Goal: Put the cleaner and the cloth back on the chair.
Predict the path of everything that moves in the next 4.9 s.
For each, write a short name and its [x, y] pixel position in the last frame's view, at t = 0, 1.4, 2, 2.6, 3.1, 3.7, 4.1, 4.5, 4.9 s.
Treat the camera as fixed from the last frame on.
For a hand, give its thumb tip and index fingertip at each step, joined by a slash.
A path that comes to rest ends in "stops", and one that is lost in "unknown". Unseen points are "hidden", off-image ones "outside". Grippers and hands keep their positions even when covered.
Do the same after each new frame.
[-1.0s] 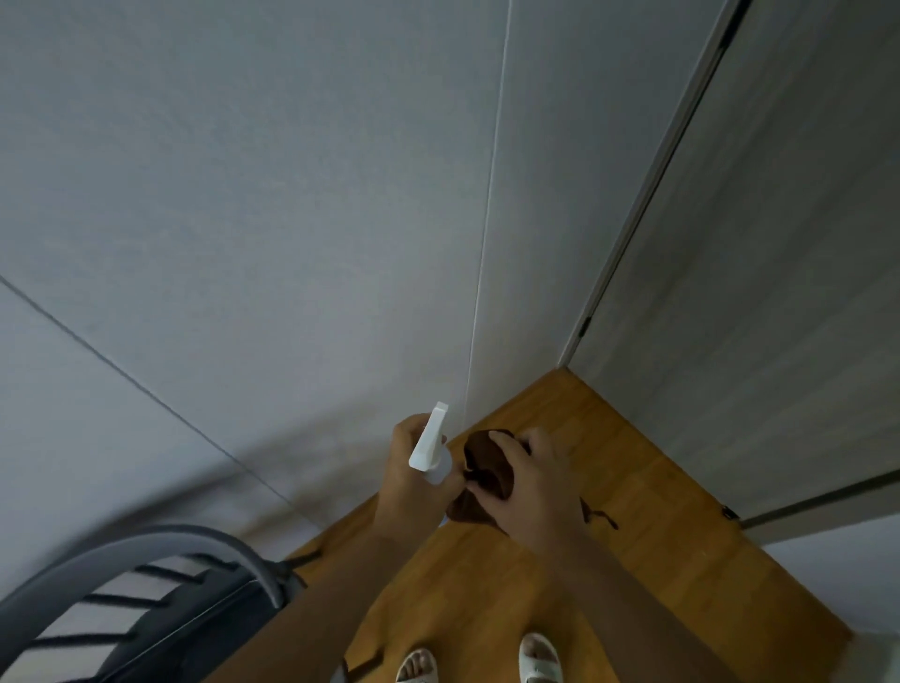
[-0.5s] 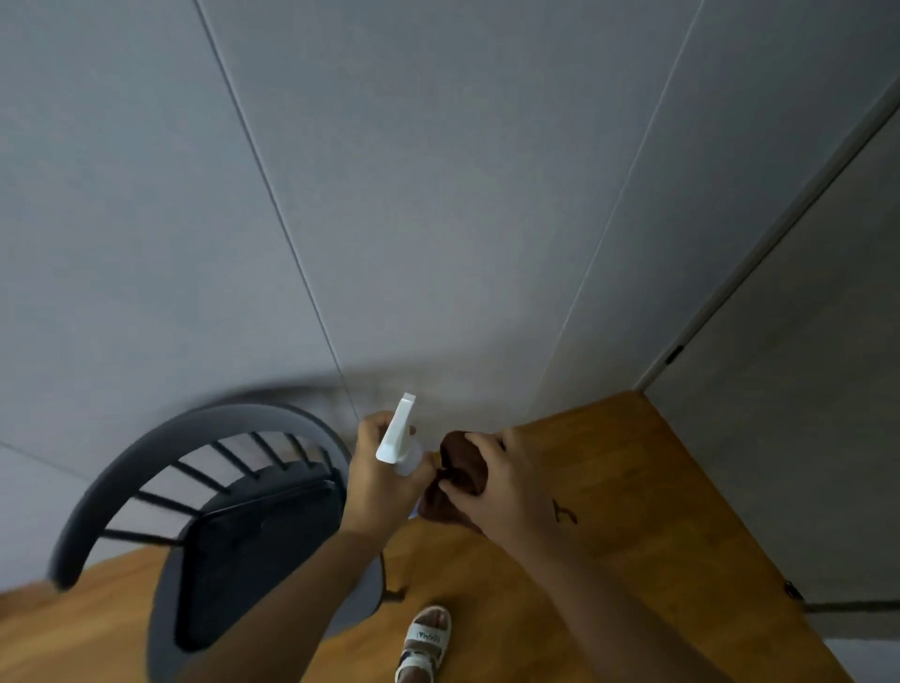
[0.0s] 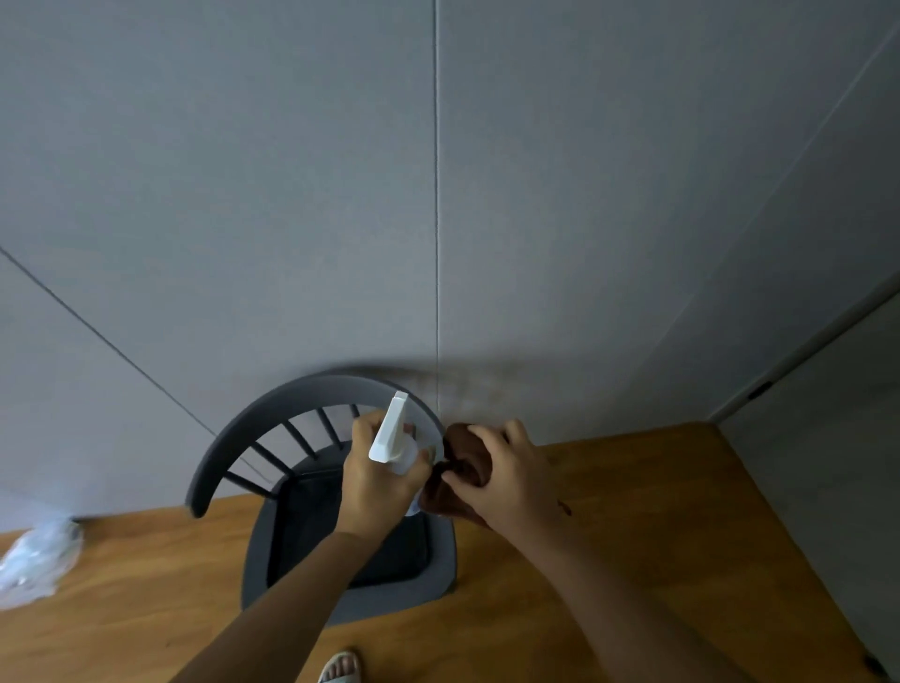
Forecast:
white spray bottle with blue label: [401, 451] [286, 466] stops
brown cleaning cloth: [461, 470] [343, 480] [340, 474] [347, 469] [341, 478] [347, 471] [354, 471] stops
left hand: [426, 460]/[398, 422] [301, 463]/[275, 444] [294, 476]/[260, 460] [345, 467]/[341, 469] [335, 474]/[337, 471] [349, 498]/[336, 454] [330, 465]/[356, 489] [343, 468]/[335, 464] [337, 484]/[336, 475]
right hand: [443, 474]/[470, 434] [336, 482]/[358, 450] [332, 480]/[354, 447] [335, 499]/[350, 440] [343, 477]/[355, 463] [348, 467]/[351, 448] [364, 452]/[362, 446] [369, 455]/[365, 437] [362, 465]/[370, 464]

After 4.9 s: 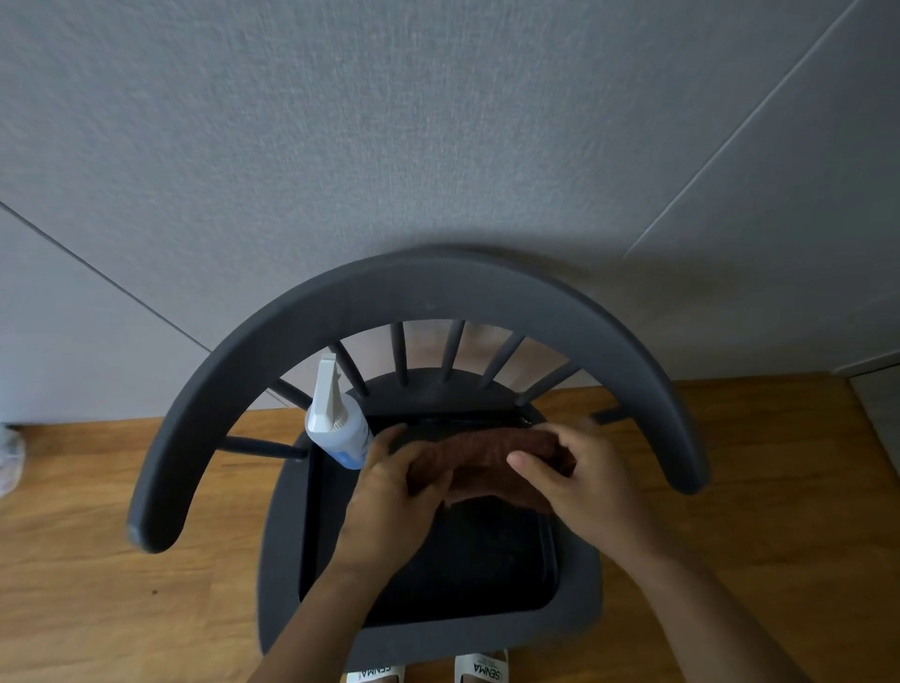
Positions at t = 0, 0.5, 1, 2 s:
brown cleaning cloth: [487, 465] [486, 484] [479, 460] [479, 466]
left hand: [446, 475]/[450, 461] [453, 437]/[452, 434] [460, 465]/[435, 414] [469, 492]/[458, 429]
right hand: [512, 454]/[520, 449] [526, 435]/[528, 449] [509, 454]/[522, 412] [500, 477]/[500, 432]

